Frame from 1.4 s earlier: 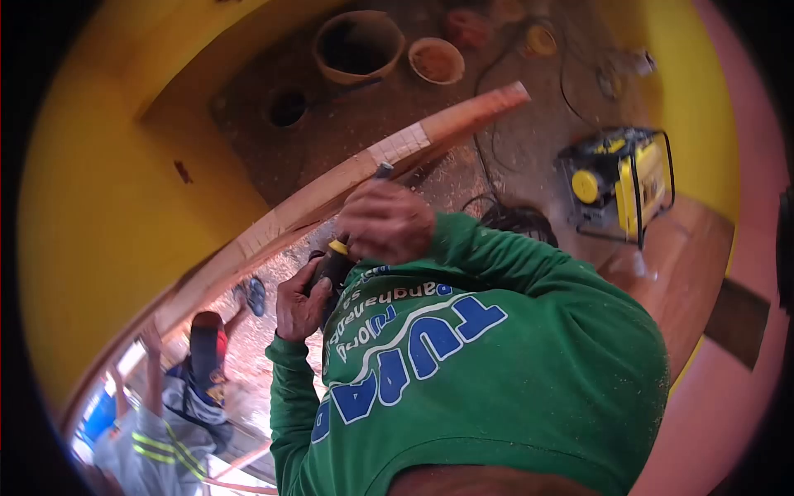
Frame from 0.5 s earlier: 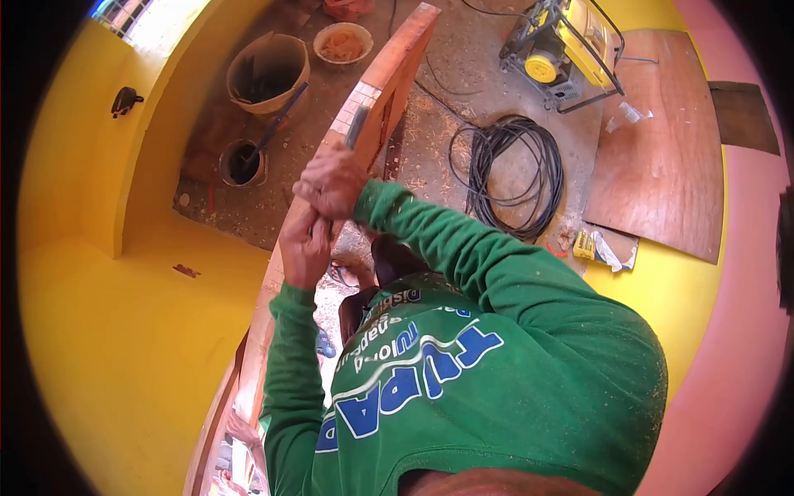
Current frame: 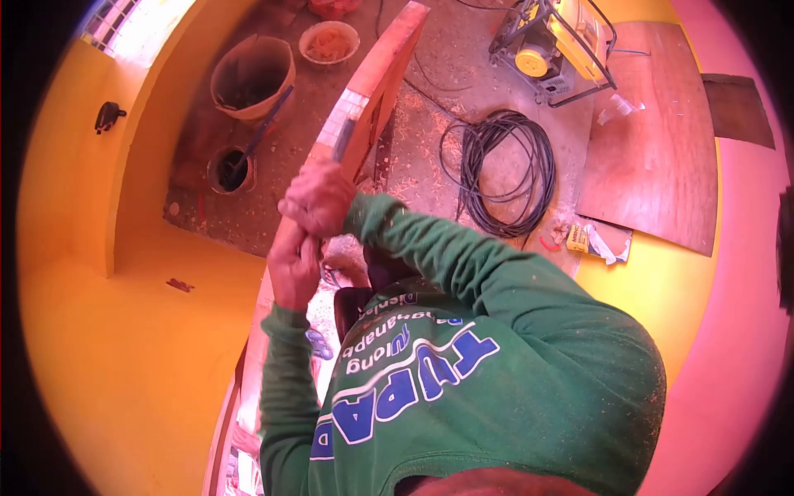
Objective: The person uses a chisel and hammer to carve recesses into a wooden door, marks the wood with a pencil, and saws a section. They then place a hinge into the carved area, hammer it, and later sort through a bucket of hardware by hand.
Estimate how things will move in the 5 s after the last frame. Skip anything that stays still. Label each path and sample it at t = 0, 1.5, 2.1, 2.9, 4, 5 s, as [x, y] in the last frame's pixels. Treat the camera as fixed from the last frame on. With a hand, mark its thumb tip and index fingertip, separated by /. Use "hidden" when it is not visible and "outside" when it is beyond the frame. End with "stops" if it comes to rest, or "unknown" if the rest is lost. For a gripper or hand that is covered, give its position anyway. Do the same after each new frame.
chisel with black and yellow handle: [335, 161] [346, 136] [345, 138] [236, 269] [300, 300] [537, 35]
left hand: [310, 233]/[316, 224] [322, 222]/[330, 210] [320, 211]/[324, 202] [247, 310]/[237, 289] [327, 343]/[326, 330] [550, 60]/[542, 56]
right hand: [284, 210]/[304, 210] [297, 199]/[317, 200] [293, 185]/[312, 186] [328, 195]/[315, 165] [361, 162]/[345, 119] [546, 125]/[541, 122]

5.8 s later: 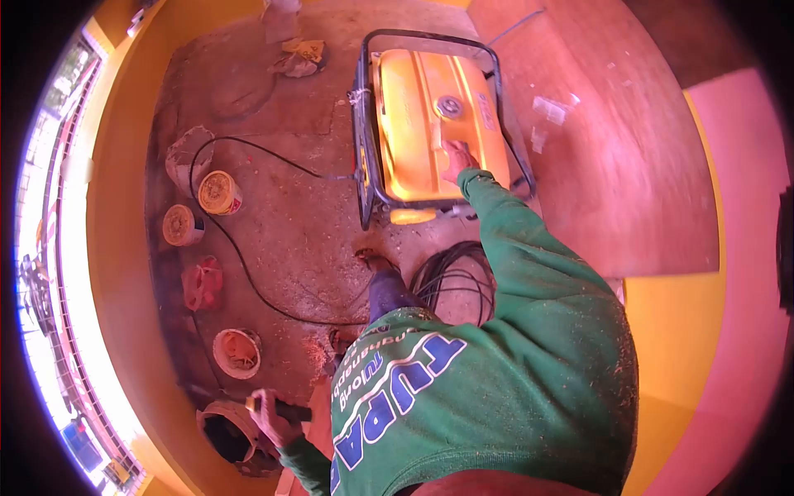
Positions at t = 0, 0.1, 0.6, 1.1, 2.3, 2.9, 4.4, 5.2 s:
chisel with black and yellow handle: [252, 403] [271, 386] [312, 374] [323, 448] outside outside outside outside
brass door hinge: [437, 134] [437, 134] [398, 130] [291, 401] outside outside stops
left hand: [264, 393]/[270, 399] [284, 374]/[291, 381] [319, 353]/[328, 355] [321, 440]/[312, 424] outside outside outside outside
right hand: [443, 175]/[446, 142] [441, 156]/[441, 112] [414, 144]/[396, 110] [318, 410]/[250, 435] outside outside outside outside

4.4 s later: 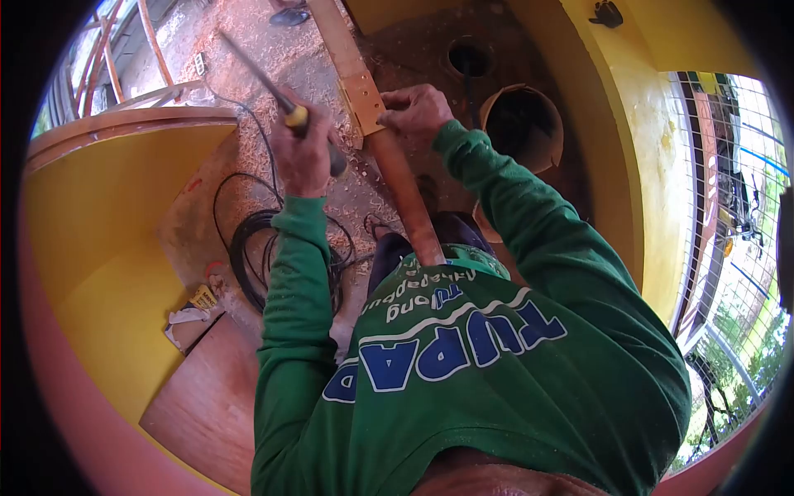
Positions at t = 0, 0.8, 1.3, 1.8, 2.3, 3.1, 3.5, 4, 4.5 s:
chisel with black and yellow handle: [289, 108] [324, 89] [325, 89] [304, 98] [337, 107] [343, 101] [337, 110] stops
brass door hinge: [361, 104] [376, 116] [374, 116] [365, 104] [365, 106] [369, 106] [362, 95] stops
left hand: [324, 104]/[320, 111] [384, 76]/[374, 95] [389, 76]/[383, 87] [331, 94]/[315, 114] [359, 109]/[349, 119] [366, 103]/[352, 115] [360, 109]/[351, 107] [361, 107]/[351, 116] [361, 102]/[355, 115]
right hand: [380, 116]/[384, 103] [381, 102]/[382, 102] [381, 100]/[383, 103] [380, 102]/[382, 95] [398, 138]/[401, 126] [398, 134]/[396, 122] [210, 257]/[178, 234] [279, 182]/[276, 172] [380, 102]/[384, 90]

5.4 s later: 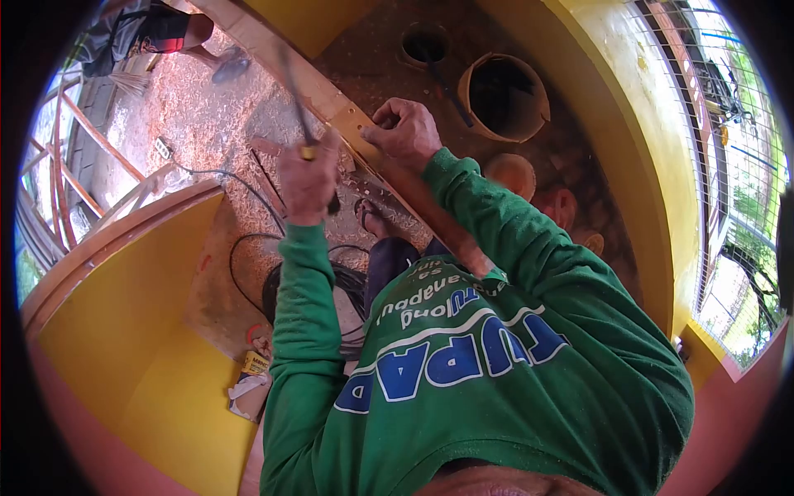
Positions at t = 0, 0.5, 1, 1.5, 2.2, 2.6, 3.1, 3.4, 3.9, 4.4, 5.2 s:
chisel with black and yellow handle: [306, 143] [291, 71] [314, 72] [328, 138] stops
left hand: [333, 133]/[331, 159] [340, 50]/[327, 67] [347, 63]/[343, 75] [356, 143]/[347, 159] [355, 144]/[356, 149] stops
right hand: [365, 133]/[380, 128] [363, 133]/[378, 123] [366, 139]/[377, 128] [382, 137]/[386, 133] [386, 137]/[386, 132] stops

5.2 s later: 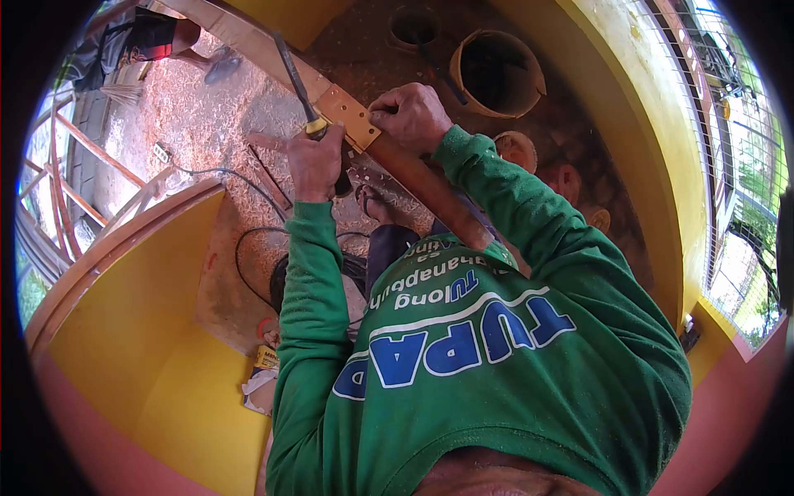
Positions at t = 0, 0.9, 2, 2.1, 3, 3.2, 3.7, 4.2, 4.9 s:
chisel with black and yellow handle: [313, 119] [303, 120] [311, 119] [312, 119] [311, 117] [311, 116] [242, 204] [507, 117] [367, 156]
brass door hinge: [349, 119] [350, 118] [359, 125] [354, 124] [352, 122] [352, 122] [302, 192] [621, 154] [629, 58]
yellow pencil: hidden hidden [391, 195] [431, 144] [453, 81] [468, 86] [511, 155] [594, 150] [643, 70]
left hand: [339, 126]/[339, 133] [330, 127]/[306, 136] [334, 120]/[327, 134] [334, 119]/[330, 134] [335, 120]/[330, 130] [335, 120]/[330, 130] [276, 201]/[284, 197] [536, 139]/[528, 150] [395, 146]/[391, 161]
right hand: [372, 118]/[373, 112] outside [419, 194]/[408, 187] [443, 152]/[436, 139] [458, 88]/[466, 88] [482, 88]/[487, 93] [498, 192]/[490, 177] [575, 153]/[559, 160] [624, 63]/[625, 67]

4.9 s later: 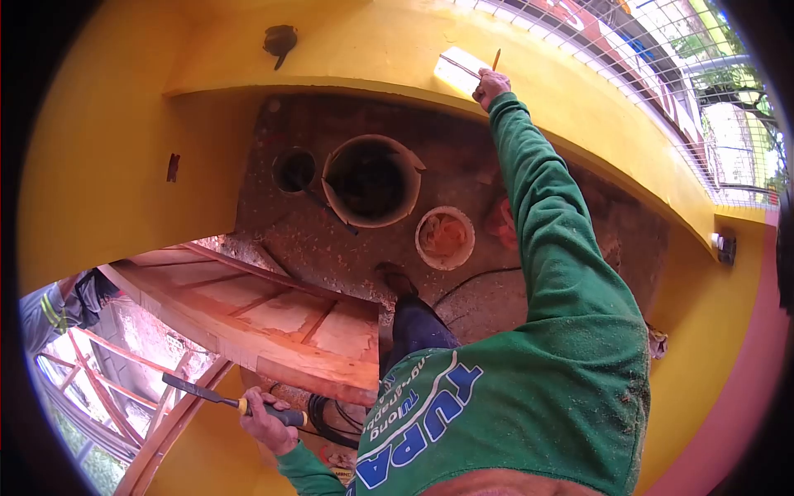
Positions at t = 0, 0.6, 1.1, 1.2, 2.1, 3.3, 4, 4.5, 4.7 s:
chisel with black and yellow handle: [236, 404] [202, 436] [302, 436] [304, 441] [238, 464] [103, 366] [95, 366] [144, 379] [161, 388]
yellow pencil: [495, 62] [484, 81] hidden hidden hidden [146, 365] [97, 371] [146, 384] [162, 393]
left hand: [246, 391]/[256, 392] [216, 436]/[216, 426] [310, 440]/[319, 439] [316, 448]/[322, 445] [253, 477]/[254, 468] [109, 384]/[112, 375] [96, 368]/[98, 360] [77, 209]/[78, 206] [84, 195]/[86, 190]
right hand: [472, 73]/[476, 76] [478, 101]/[475, 90] [292, 340]/[289, 326] [265, 367]/[260, 349] [225, 422]/[227, 414] [146, 368]/[149, 364] [95, 366]/[96, 364] [142, 375]/[148, 377] [159, 386]/[166, 390]

